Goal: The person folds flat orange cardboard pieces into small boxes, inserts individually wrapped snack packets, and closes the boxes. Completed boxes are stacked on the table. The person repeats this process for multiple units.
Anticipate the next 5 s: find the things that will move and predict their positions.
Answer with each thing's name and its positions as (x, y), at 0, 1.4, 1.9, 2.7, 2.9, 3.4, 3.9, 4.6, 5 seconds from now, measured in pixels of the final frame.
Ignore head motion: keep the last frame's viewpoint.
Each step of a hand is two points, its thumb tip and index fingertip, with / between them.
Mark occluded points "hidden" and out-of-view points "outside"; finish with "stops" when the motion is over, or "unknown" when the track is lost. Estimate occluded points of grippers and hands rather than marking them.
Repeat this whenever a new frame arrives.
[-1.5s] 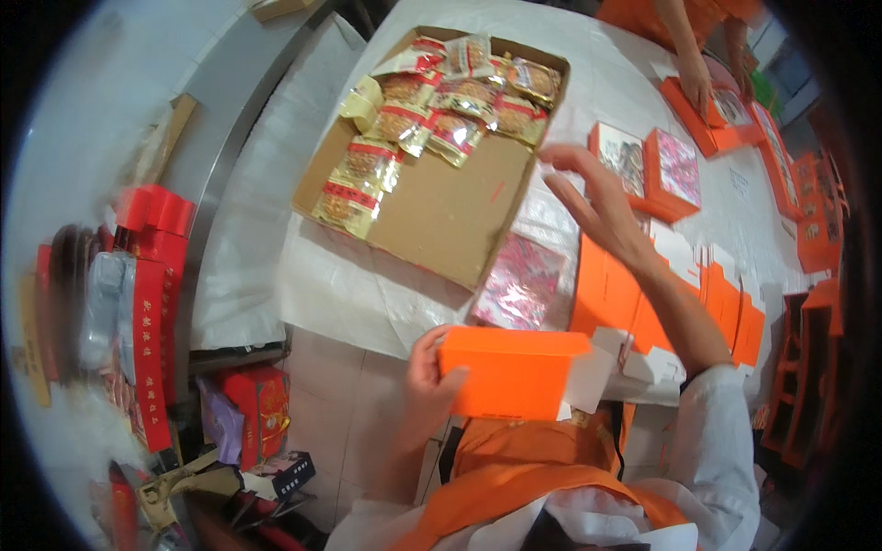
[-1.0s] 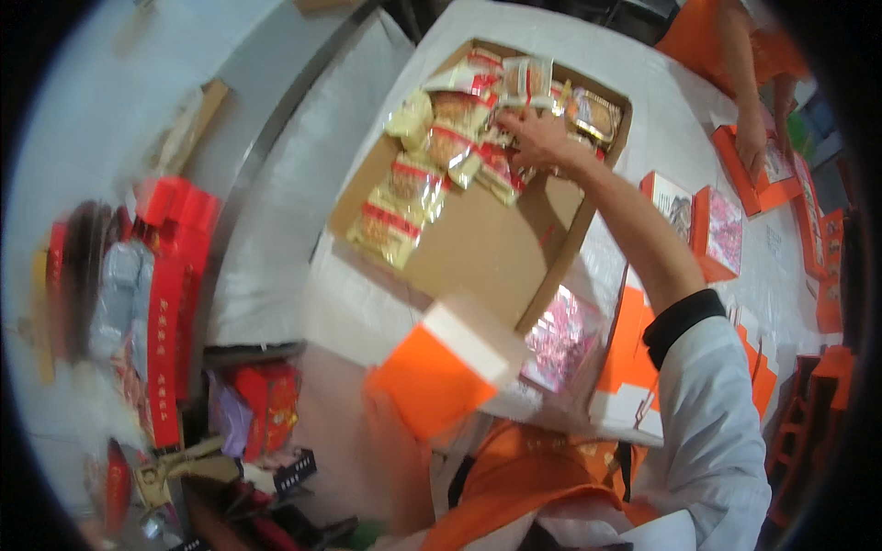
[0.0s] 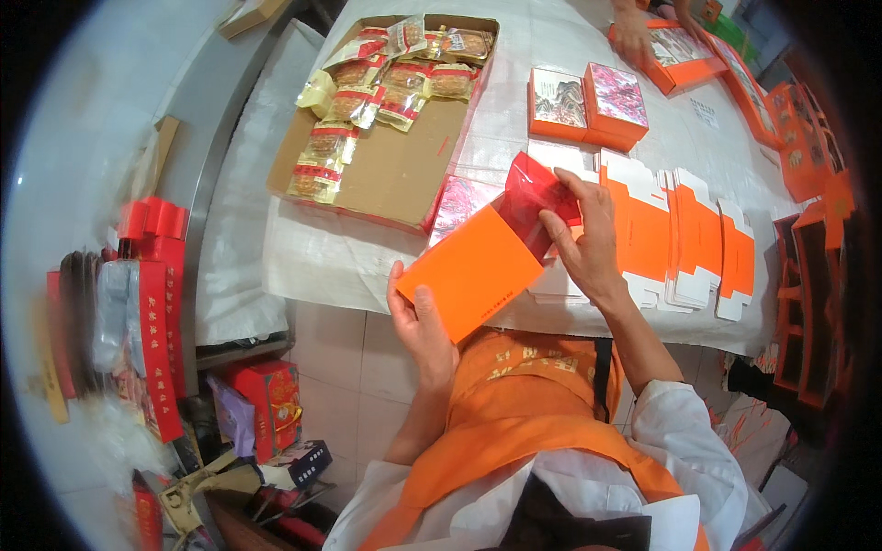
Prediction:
orange box with mountain landscape print: (471, 273) (552, 387) (552, 386) (568, 366) (597, 355) (570, 277) (602, 180) (552, 95) (564, 93)
left hand: (417, 286)/(399, 264) (530, 377)/(520, 362) (533, 364)/(536, 348) (537, 358)/(537, 331) (585, 369)/(580, 332) (568, 280)/(554, 259) (554, 235)/(532, 205) (541, 101)/(513, 91) (583, 148)/(565, 123)
right hand: (547, 212)/(559, 170) (578, 366)/(587, 349) (580, 355)/(580, 342) (611, 318)/(601, 320) (599, 289)/(585, 283) (609, 297)/(602, 276) (632, 215)/(623, 200) (650, 203)/(634, 199) (720, 266)/(739, 259)

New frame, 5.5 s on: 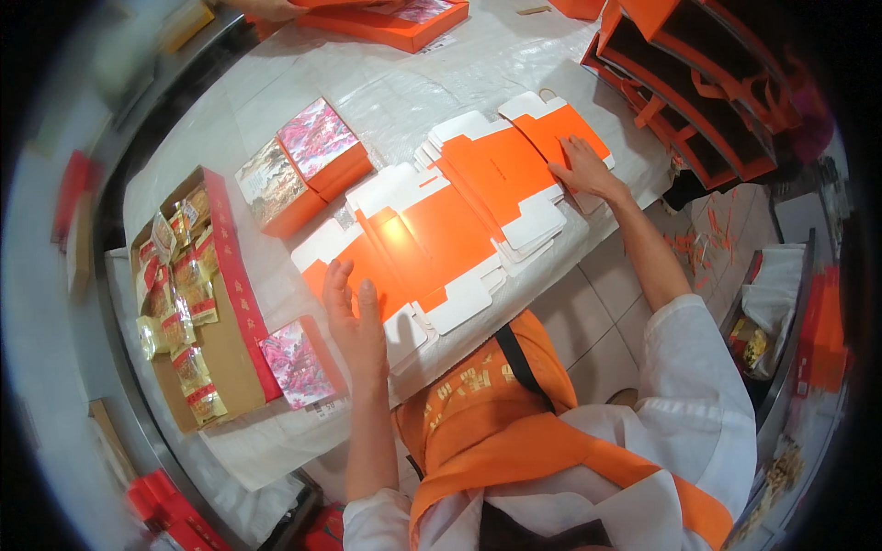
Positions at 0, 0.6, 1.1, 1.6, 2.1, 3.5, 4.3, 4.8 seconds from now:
orange box with pale floral print: (562, 141) (560, 138) (561, 139) (558, 142) (348, 339) (446, 422) (459, 426) (445, 433)
left hand: (363, 283)/(352, 263) (372, 317)/(363, 297) (371, 327)/(369, 311) (370, 344)/(364, 326) (319, 360)/(333, 324) (418, 413)/(386, 392) (422, 417)/(418, 407) (435, 422)/(418, 425)
right hand: (553, 162)/(564, 135) (558, 168)/(566, 149) (557, 163)/(555, 129) (567, 141)/(564, 133) (429, 356)/(412, 329) (429, 392)/(410, 365) (461, 388)/(463, 385) (468, 397)/(462, 379)

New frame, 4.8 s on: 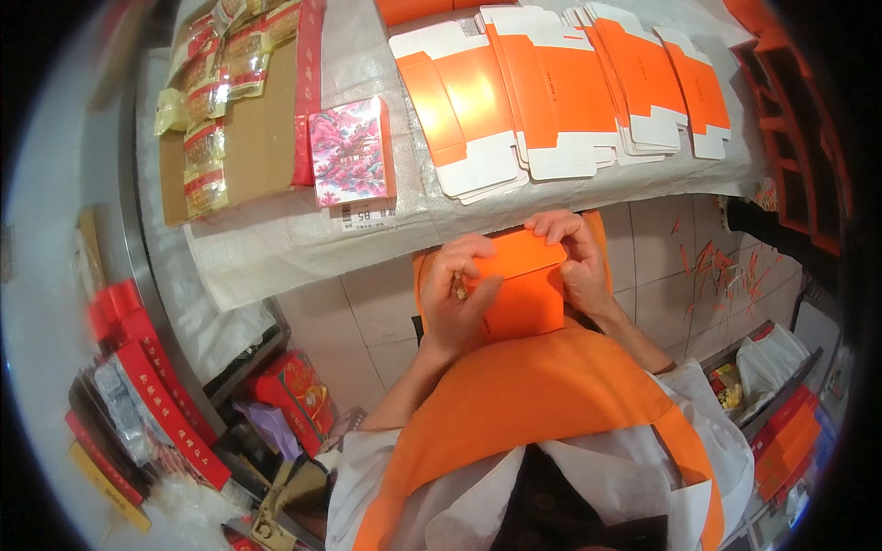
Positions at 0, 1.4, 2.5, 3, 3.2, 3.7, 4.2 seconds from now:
orange box with pale floral print: (521, 285) (517, 290) (309, 305) (265, 261) (259, 245) (320, 205) (497, 306)
gold snack packet: (205, 99) (205, 99) (199, 105) (185, 92) (212, 159) (259, 153) hidden
left hand: (493, 275)/(477, 268) (491, 255)/(500, 243) (288, 343)/(286, 332) (256, 310)/(249, 308) (249, 299)/(236, 300) (291, 266)/(272, 252) (470, 293)/(454, 264)
right hand: (545, 259)/(550, 234) (537, 235)/(524, 240) (238, 102)/(202, 105) (197, 66)/(206, 73) (232, 129)/(243, 120) (345, 145)/(312, 109) (491, 268)/(477, 256)

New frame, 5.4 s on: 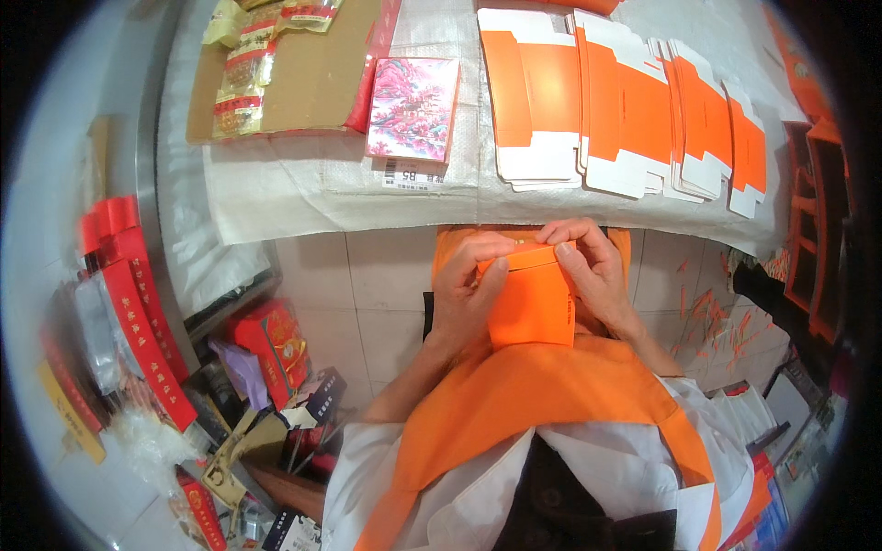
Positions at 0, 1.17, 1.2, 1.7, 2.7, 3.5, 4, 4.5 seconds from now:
orange box with pale floral print: (531, 296) (534, 291) (539, 286) (567, 137) outside stops
flat orange box blank with white flaps: (747, 150) (747, 150) (747, 150) (747, 150) (747, 150) (756, 142) (524, 127) (571, 163)
left hand: (499, 264)/(508, 249) (472, 253)/(492, 233) (475, 251)/(497, 232) (563, 155)/(517, 107) (499, 169)/(502, 152) (536, 194)/(543, 183) (468, 146)/(491, 119) (517, 163)/(521, 142)
right hand: (560, 250)/(553, 241) (572, 251)/(564, 251) (581, 241)/(572, 241) (599, 162)/(595, 118) (669, 13)/(662, 5) (762, 147)/(756, 153) (582, 215)/(572, 184) (603, 216)/(588, 185)

